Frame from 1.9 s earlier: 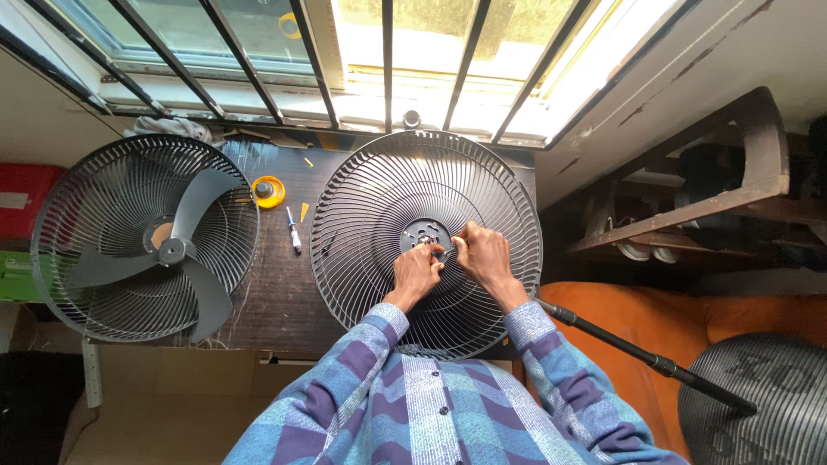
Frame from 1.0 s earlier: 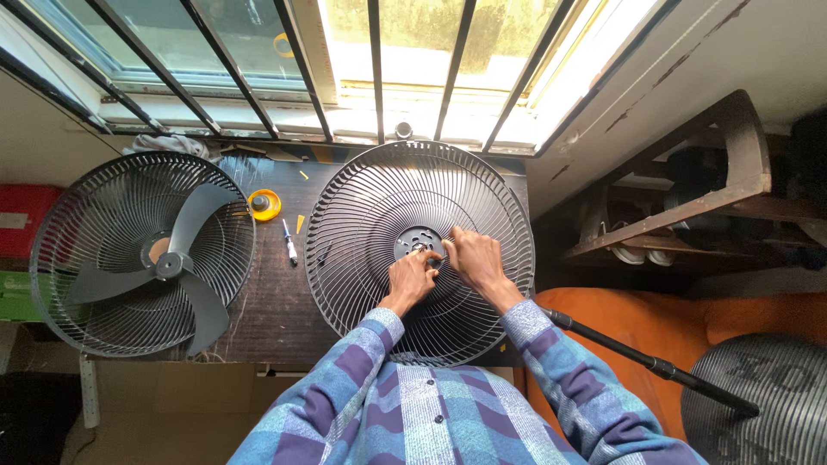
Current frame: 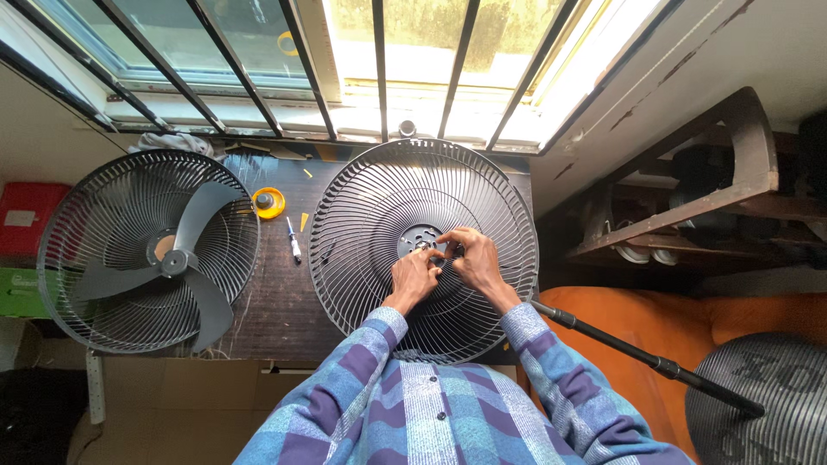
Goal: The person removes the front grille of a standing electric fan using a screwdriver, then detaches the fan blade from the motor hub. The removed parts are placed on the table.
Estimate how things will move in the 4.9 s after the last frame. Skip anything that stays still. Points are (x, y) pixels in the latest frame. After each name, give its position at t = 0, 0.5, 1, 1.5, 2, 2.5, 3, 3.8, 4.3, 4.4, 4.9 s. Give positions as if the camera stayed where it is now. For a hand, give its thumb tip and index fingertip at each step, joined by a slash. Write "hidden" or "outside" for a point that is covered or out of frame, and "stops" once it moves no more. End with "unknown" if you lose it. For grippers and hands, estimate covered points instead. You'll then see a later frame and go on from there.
right hand: (459, 256)/(440, 239) (452, 243)/(456, 230) (467, 250)/(452, 224) (458, 249)/(460, 229) (458, 250)/(458, 227) (457, 248)/(455, 228) (459, 250)/(455, 219) (459, 244)/(467, 225) (466, 252)/(452, 239) (467, 255)/(451, 245) (460, 251)/(457, 249)

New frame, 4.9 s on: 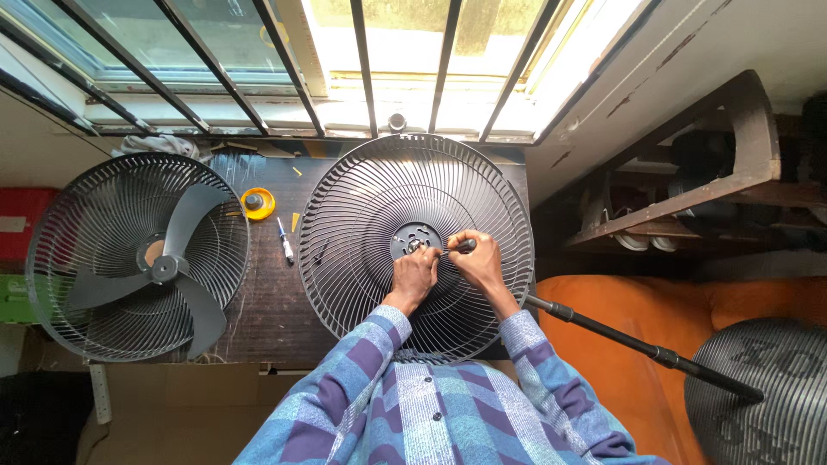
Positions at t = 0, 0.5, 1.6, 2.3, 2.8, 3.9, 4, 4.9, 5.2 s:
black-handled screwdriver: (459, 247) (456, 246) (456, 245) (465, 243) (481, 239) (363, 228) (348, 225) (342, 221) (340, 224)
left hand: (437, 256)/(436, 252) (435, 259)/(432, 254) (432, 258)/(432, 252) (438, 256)/(438, 251) (435, 256)/(432, 256) (314, 257)/(320, 256) (294, 258)/(303, 256) (294, 228)/(274, 221) (304, 239)/(270, 217)
right hand: (454, 249)/(452, 247) (456, 246)/(458, 232) (459, 249)/(458, 226) (456, 246)/(463, 230) (468, 240)/(467, 235) (361, 235)/(355, 243) (347, 232)/(342, 242) (337, 228)/(335, 233) (336, 233)/(336, 240)

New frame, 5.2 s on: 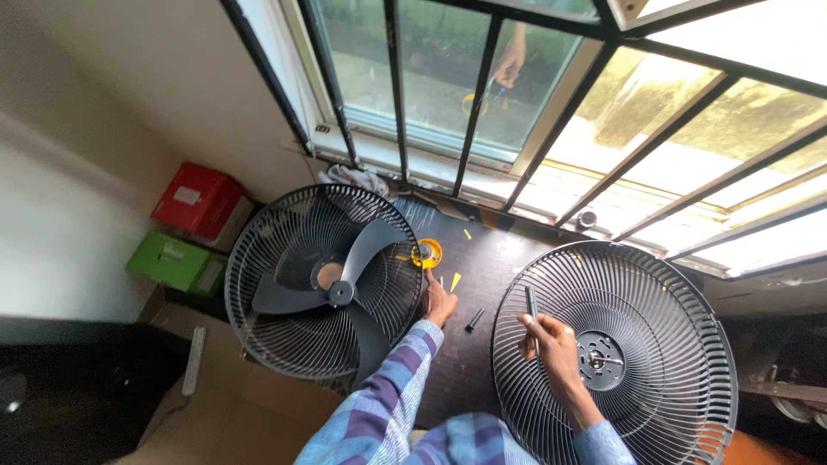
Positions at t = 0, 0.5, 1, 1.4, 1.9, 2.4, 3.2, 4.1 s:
black-handled screwdriver: (531, 310) (528, 324) (519, 317) (605, 348) (662, 388) (657, 383) (636, 383) (632, 381)
round yellow cap with black knob: (426, 253) (430, 281) (435, 329) stops
left hand: (451, 296)/(424, 263) (454, 307)/(436, 294) (456, 360)/(440, 333) (498, 338)/(490, 329) (624, 393)/(612, 375) (610, 386)/(605, 376) (593, 389)/(589, 368) (590, 390)/(586, 370)
right hand: (526, 319)/(519, 324) (521, 333)/(517, 342) (511, 326)/(506, 335) (585, 351)/(581, 340) (643, 386)/(639, 376) (640, 382)/(633, 372) (620, 382)/(619, 372) (615, 382)/(619, 373)

